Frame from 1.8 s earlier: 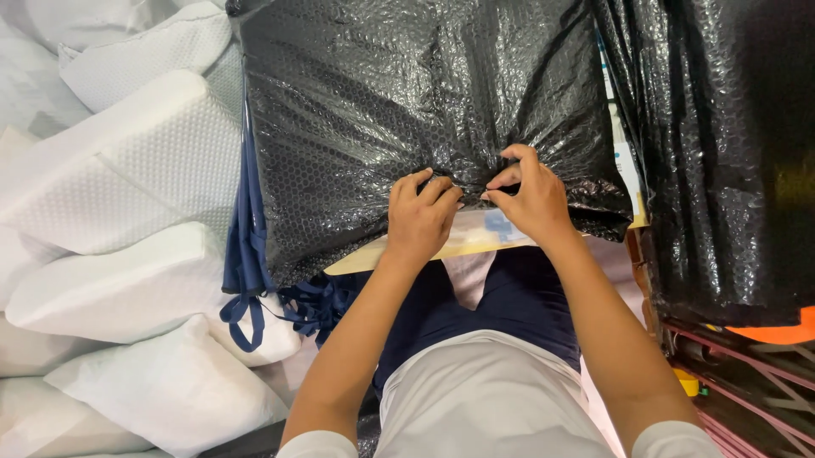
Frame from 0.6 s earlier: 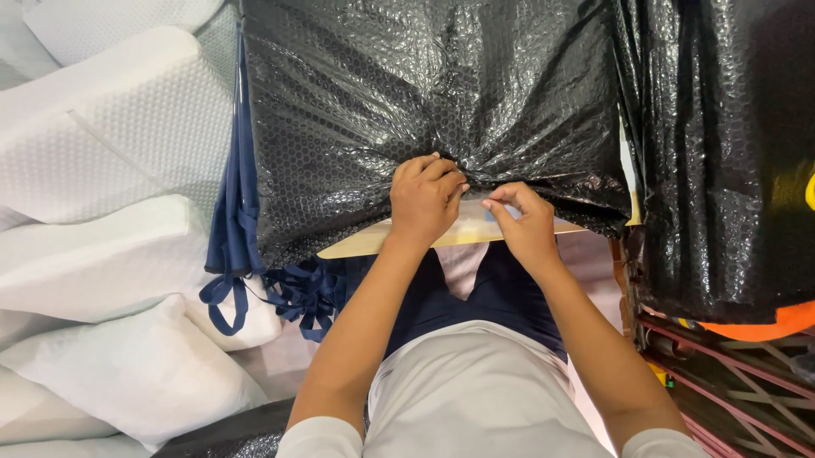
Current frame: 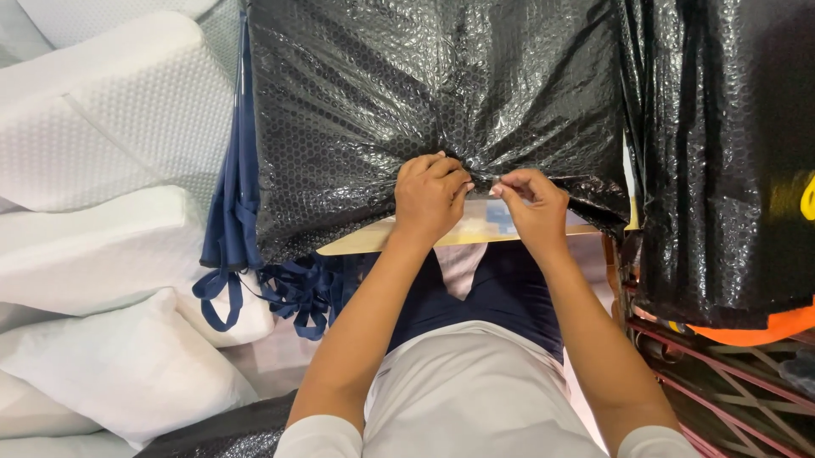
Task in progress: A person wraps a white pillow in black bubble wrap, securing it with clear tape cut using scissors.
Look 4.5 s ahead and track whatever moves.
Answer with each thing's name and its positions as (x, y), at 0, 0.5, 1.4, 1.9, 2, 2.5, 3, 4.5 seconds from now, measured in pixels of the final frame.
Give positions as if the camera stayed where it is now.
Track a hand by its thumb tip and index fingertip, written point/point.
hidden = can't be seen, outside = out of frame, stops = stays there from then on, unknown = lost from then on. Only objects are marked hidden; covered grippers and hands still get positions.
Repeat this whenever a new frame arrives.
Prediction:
pillow wrapped in black bubble wrap: (437, 79) (435, 86) (438, 82) (438, 79) (437, 78) (438, 72) (448, 72) (478, 82)
piece of clear tape: (484, 190) (483, 192) (475, 188) (473, 186) (473, 185) (473, 181) (473, 180) (466, 176)
right hand: (496, 187)/(503, 179) (494, 191)/(499, 185) (480, 188)/(486, 187) (477, 184)/(487, 182) (476, 183)/(486, 182) (475, 180)/(489, 178) (480, 182)/(501, 172) (549, 204)/(581, 179)

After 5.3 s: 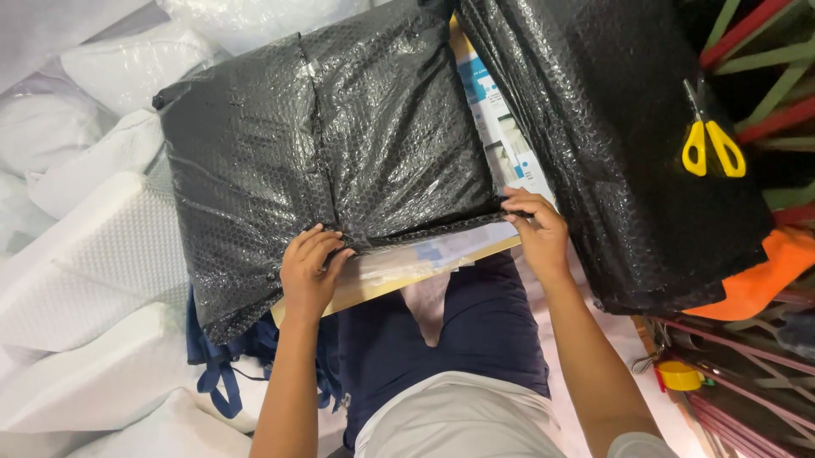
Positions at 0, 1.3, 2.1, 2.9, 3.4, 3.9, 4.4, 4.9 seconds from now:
pillow wrapped in black bubble wrap: (325, 159) (341, 145) stops
yellow-handled scissors: (707, 134) (705, 122) (745, 107) outside outside (800, 72) (793, 98) (756, 147)
left hand: (352, 248)/(341, 244) (411, 213)/(413, 202) (746, 36)/(726, 24) outside (781, 37)/(778, 38) (733, 73)/(745, 72) (733, 88)/(733, 92) (688, 103)/(688, 110)
right hand: (503, 212)/(504, 210) (712, 163)/(732, 155) (768, 141)/(803, 142) (809, 139)/outside (813, 52)/outside (771, 79)/outside (762, 101)/outside (716, 150)/(788, 134)

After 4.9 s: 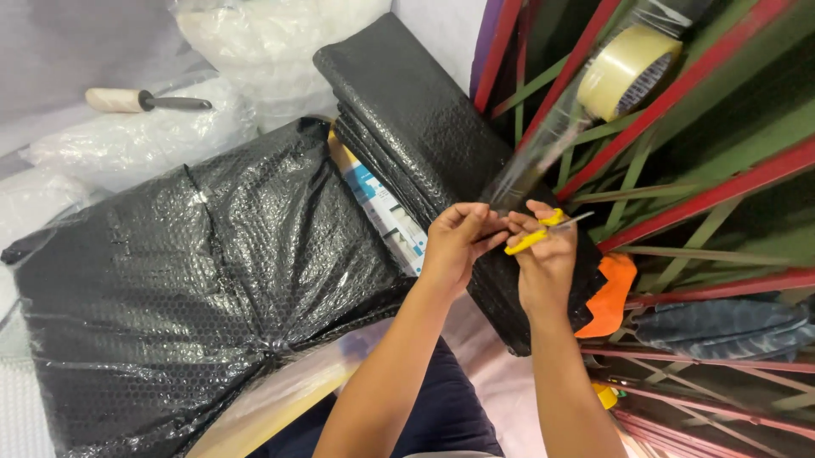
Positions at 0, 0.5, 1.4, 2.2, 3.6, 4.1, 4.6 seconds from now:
yellow-handled scissors: (545, 229) (535, 250) (516, 233) (515, 230) (539, 228) hidden hidden
piece of clear tape: hidden hidden hidden (480, 209) (369, 333) (325, 385) (284, 448)
left hand: (482, 208)/(485, 212) (471, 205)/(476, 203) (468, 204)/(474, 204) (470, 206)/(475, 208) (357, 328)/(362, 326) (323, 376)/(325, 362) (287, 431)/(284, 409)
right hand: (505, 236)/(541, 219) (535, 277)/(540, 266) (523, 257)/(527, 245) (525, 249)/(531, 249) (552, 241)/(574, 233) (324, 391)/(315, 391) outside

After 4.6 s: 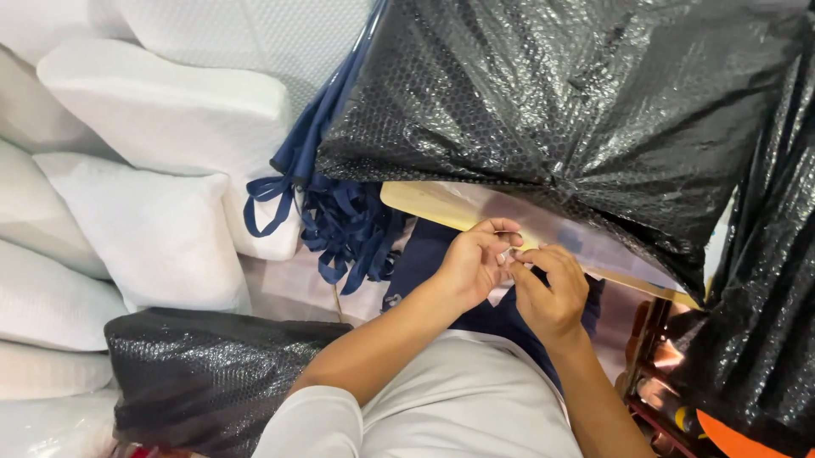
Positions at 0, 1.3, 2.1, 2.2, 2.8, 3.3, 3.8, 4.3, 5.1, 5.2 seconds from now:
pillow wrapped in black bubble wrap: (567, 89) (534, 84) (521, 67) (523, 63) (530, 59) (541, 54) (531, 54) (544, 48) (539, 49) (534, 45)
piece of clear tape: (509, 257) (396, 170) (391, 187) (382, 179) (388, 156) (394, 158) (384, 155) (327, 107) (319, 98) (320, 97)
left hand: (501, 242)/(512, 225) (321, 180)/(318, 168) (332, 184)/(331, 185) (341, 180)/(335, 178) (359, 186)/(333, 154) (348, 149)/(347, 148) (341, 134)/(345, 143) (355, 133)/(353, 142) (347, 130)/(345, 131) (344, 126)/(342, 125)
right hand: (515, 254)/(513, 264) (408, 169)/(394, 165) (395, 193)/(392, 189) (388, 185)/(385, 183) (391, 169)/(395, 160) (390, 171)/(395, 159) (378, 172)/(390, 157) (341, 124)/(326, 94) (334, 110)/(318, 78) (335, 110)/(319, 77)

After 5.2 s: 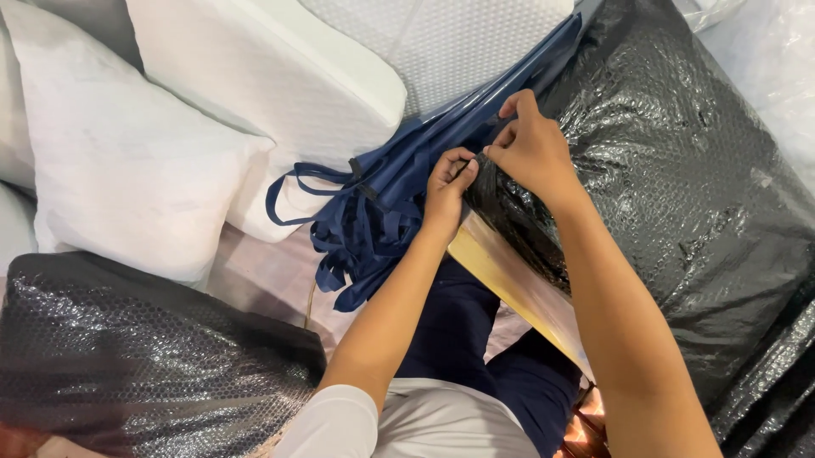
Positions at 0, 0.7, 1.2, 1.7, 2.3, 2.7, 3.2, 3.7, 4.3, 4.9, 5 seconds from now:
pillow wrapped in black bubble wrap: (669, 188) (663, 193) (665, 196) (668, 192) (670, 188) (671, 190) (669, 192) (666, 195) (666, 193) (694, 226) (702, 243)
piece of clear tape: (492, 134) (491, 136) (491, 139) (489, 145) (490, 156) (491, 157) (495, 153) (494, 155) (492, 156) hidden hidden
left hand: (475, 161)/(472, 158) (479, 183)/(486, 162) (483, 184)/(493, 164) (481, 183)/(494, 166) (483, 183)/(494, 166) (485, 184)/(497, 169) (485, 184)/(498, 170) (483, 186)/(496, 173) (482, 185)/(496, 174) (494, 184)/(504, 169) (499, 186)/(502, 169)
right hand: (497, 153)/(506, 118) (501, 154)/(501, 118) (493, 131)/(499, 123) (500, 137)/(501, 136) (499, 150)/(501, 145) (501, 153)/(504, 147) (505, 144)/(509, 149) (507, 140)/(511, 148) (511, 135)/(505, 128) (516, 131)/(516, 127) (532, 127)/(531, 119)

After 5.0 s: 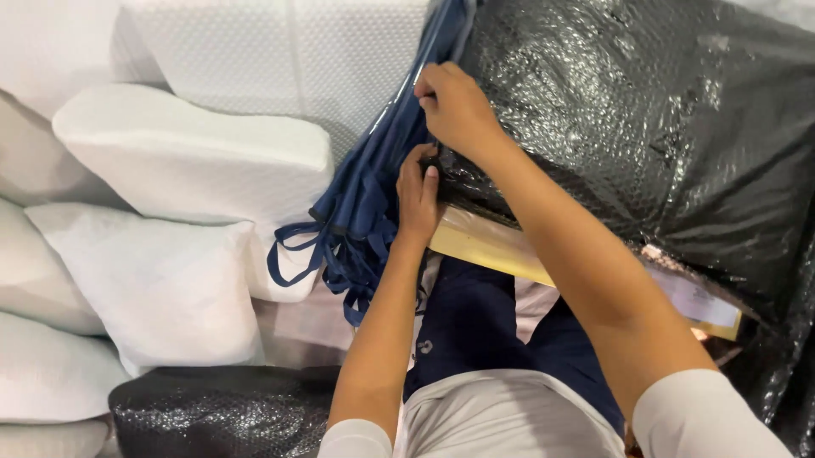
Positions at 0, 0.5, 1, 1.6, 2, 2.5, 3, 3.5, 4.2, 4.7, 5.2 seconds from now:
pillow wrapped in black bubble wrap: (643, 127) (643, 136) (622, 138) (648, 163) (626, 157) (648, 174) (665, 166) stops
left hand: (431, 169)/(432, 151) (425, 164)/(431, 136) (485, 214)/(511, 184) (635, 316)/(670, 301) (682, 309)/(673, 298) (706, 325)/(713, 300) outside outside outside outside outside
right hand: (431, 102)/(423, 97) (612, 254)/(637, 238) (657, 304)/(687, 297) (701, 334)/(705, 332) (682, 295)/(690, 293) (807, 404)/outside outside outside outside outside outside

